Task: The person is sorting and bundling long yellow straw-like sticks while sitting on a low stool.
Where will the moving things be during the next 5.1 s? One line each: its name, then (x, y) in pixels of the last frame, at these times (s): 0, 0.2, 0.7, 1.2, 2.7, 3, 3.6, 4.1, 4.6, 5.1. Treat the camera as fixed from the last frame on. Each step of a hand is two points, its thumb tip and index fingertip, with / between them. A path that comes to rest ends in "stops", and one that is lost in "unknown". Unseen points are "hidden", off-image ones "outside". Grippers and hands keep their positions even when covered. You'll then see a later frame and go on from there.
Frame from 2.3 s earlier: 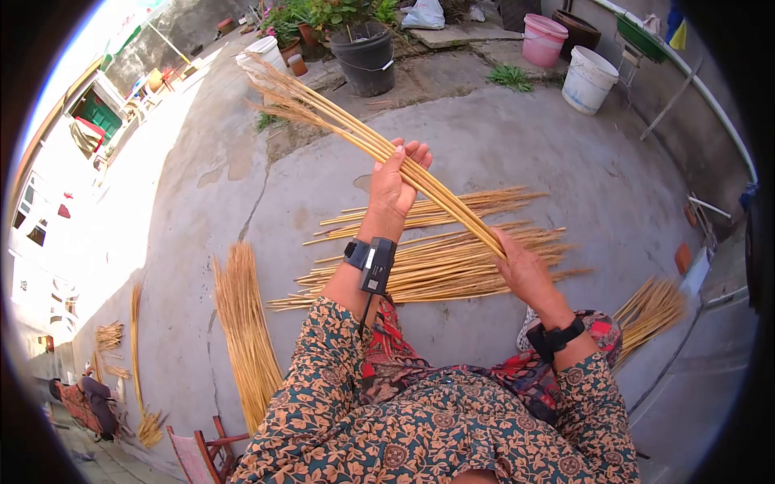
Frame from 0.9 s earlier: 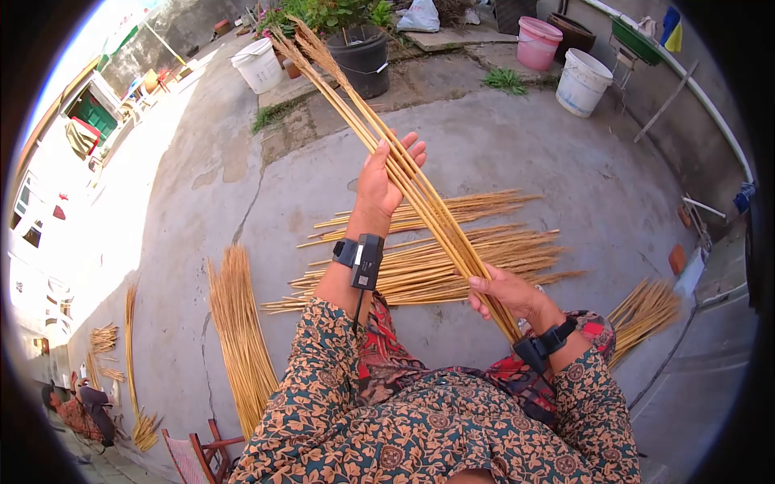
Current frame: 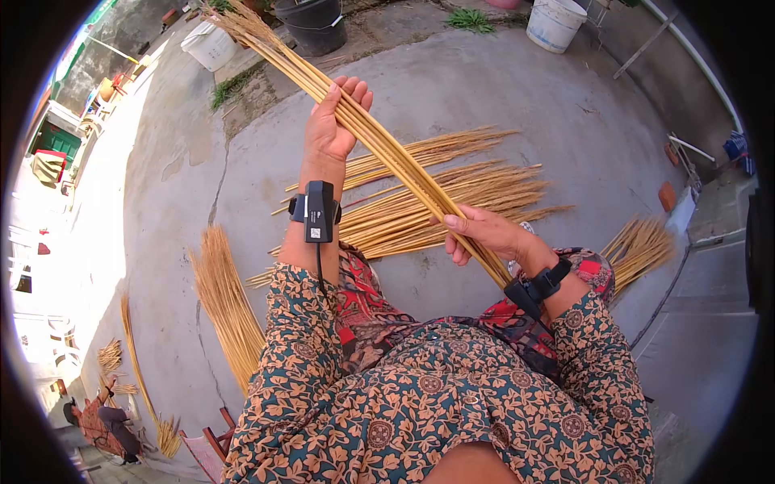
bundle of yellow straw sticks: (373, 138) (376, 153) (383, 156) (382, 152) (360, 126) (363, 119) (367, 116) (386, 132) (471, 109) (653, 251)
left hand: (333, 86)/(344, 80) (307, 93)/(316, 87) (286, 102)/(294, 94) (292, 99)/(301, 90) (343, 97)/(351, 91) (351, 93)/(362, 86) (355, 89)/(368, 83) (349, 87)/(362, 79) (317, 89)/(348, 84) (324, 123)/(341, 122)
right hand: (449, 215)/(437, 224) (477, 188)/(452, 212) (498, 212)/(487, 218) (497, 227)/(487, 221) (461, 231)/(461, 233) (450, 224)/(448, 229) (445, 219)/(441, 223) (446, 214)/(448, 225) (472, 172)/(466, 178) (666, 251)/(664, 237)

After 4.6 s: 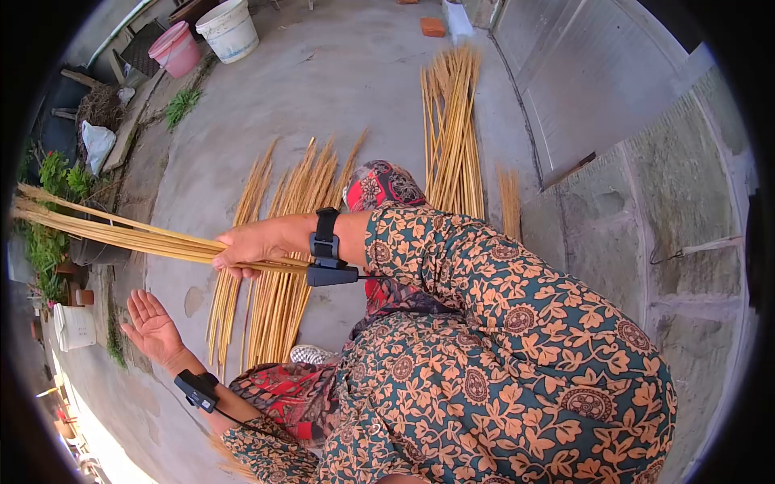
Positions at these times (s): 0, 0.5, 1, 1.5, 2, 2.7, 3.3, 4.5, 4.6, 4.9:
bundle of yellow straw sticks: (163, 243) (423, 87) (464, 149) (466, 138) hidden hidden hidden hidden hidden hidden
small bunch of straw sticks: (245, 215) (245, 215) (245, 215) (245, 215) (245, 215) (245, 215) (245, 215) (235, 266) stops
left hand: (124, 325)/(130, 297) (153, 327)/(159, 313) (176, 324)/(183, 311) (181, 327)/(187, 315) (170, 316)/(176, 304) (148, 384)/(147, 371) (242, 326)/(237, 319) (243, 291)/(229, 285) (245, 290)/(232, 286) (254, 295)/(238, 289)
right hand: (214, 266)/(222, 268) (420, 78)/(404, 72) (455, 185)/(456, 190) (471, 191)/(482, 186) (334, 73)/(325, 70) (239, 271)/(230, 262) (225, 359)/(204, 350) (231, 328)/(216, 315) stops

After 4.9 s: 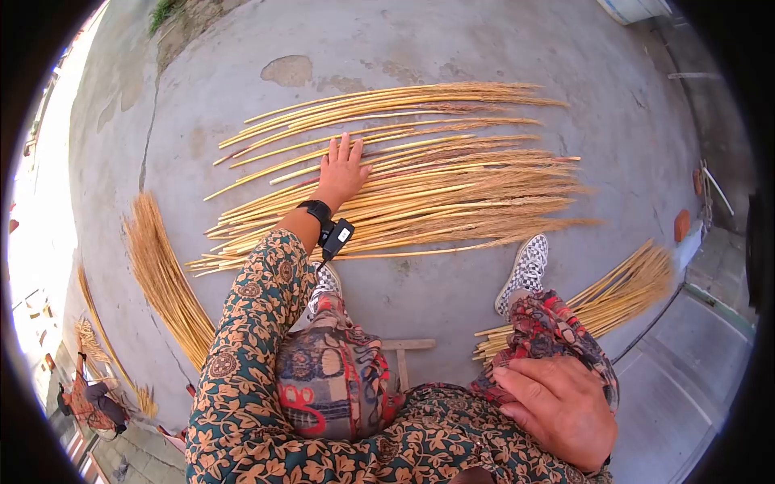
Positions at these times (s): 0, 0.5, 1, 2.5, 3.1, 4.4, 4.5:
small bunch of straw sticks: (381, 108) (384, 107) (383, 102) (371, 97) (392, 147) hidden hidden
large pile of straw sticks: (406, 200) (406, 200) (406, 200) (406, 200) (406, 200) (399, 188) (398, 182)
left hand: (368, 168)/(359, 140) (372, 130)/(361, 107) (376, 171)/(366, 142) (338, 105)/(332, 83) (349, 172)/(356, 155) (373, 208)/(383, 189) (383, 238)/(395, 216)

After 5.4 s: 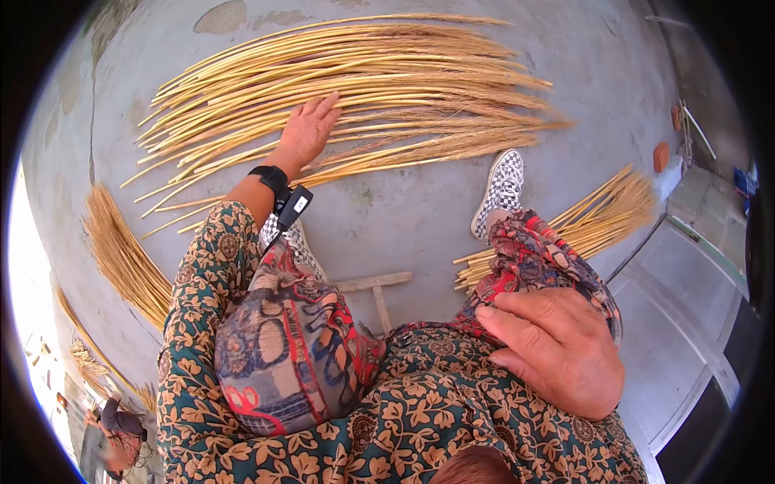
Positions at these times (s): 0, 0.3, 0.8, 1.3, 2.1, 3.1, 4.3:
large pile of straw sticks: (345, 87) (309, 86) stops
thin bunch of straw sticks: hidden hidden hidden (329, 181) (348, 179) (335, 175) (335, 175)
left hand: (326, 125)/(338, 109) (337, 152)/(347, 139) (336, 184)/(353, 171) (327, 185)/(332, 178) (318, 190)/(318, 184) (313, 163)/(314, 151) (306, 149)/(312, 136)

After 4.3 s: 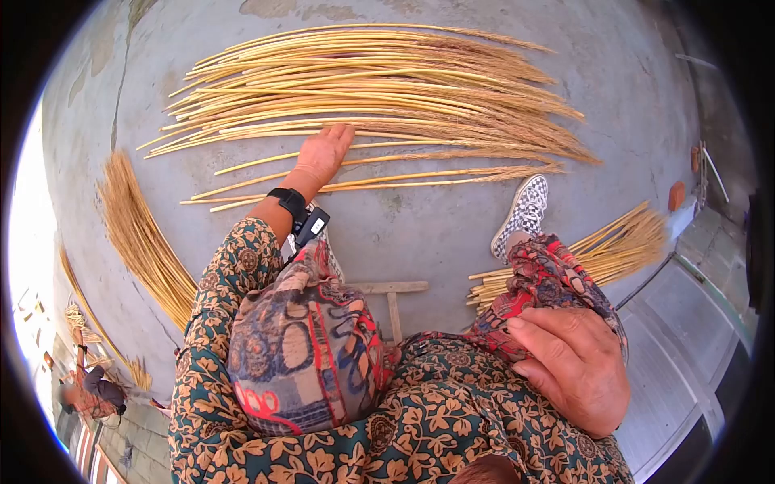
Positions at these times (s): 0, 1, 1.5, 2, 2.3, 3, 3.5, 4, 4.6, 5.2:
single straw stick: hidden (352, 141) (337, 143) (308, 146) (325, 140) (353, 128) (348, 136) hidden hidden hidden
single straw stick: hidden hidden hidden hidden hidden hidden hidden (340, 131) (316, 145) (347, 170)
left hand: (341, 146)/(349, 133) (339, 159)/(342, 154) (327, 148)/(331, 142) (330, 146)/(334, 140) (336, 144)/(336, 139) (351, 140)/(359, 127) (318, 155)/(326, 136) (322, 116)/(322, 112) (330, 150)/(332, 144) (363, 178)/(368, 173)

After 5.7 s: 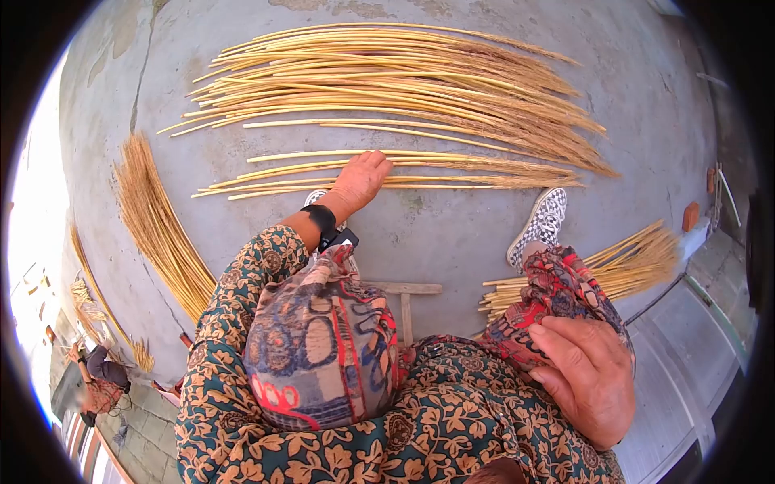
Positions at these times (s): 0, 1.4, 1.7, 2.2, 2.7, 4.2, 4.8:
single straw stick: hidden hidden hidden (365, 137) (368, 137) (346, 139) (338, 127)
left hand: (381, 174)/(388, 166) (358, 174)/(361, 168) (369, 135)/(380, 113) (367, 147)/(376, 131) (357, 121)/(362, 115) (354, 137)/(353, 134) (359, 128)/(347, 137)

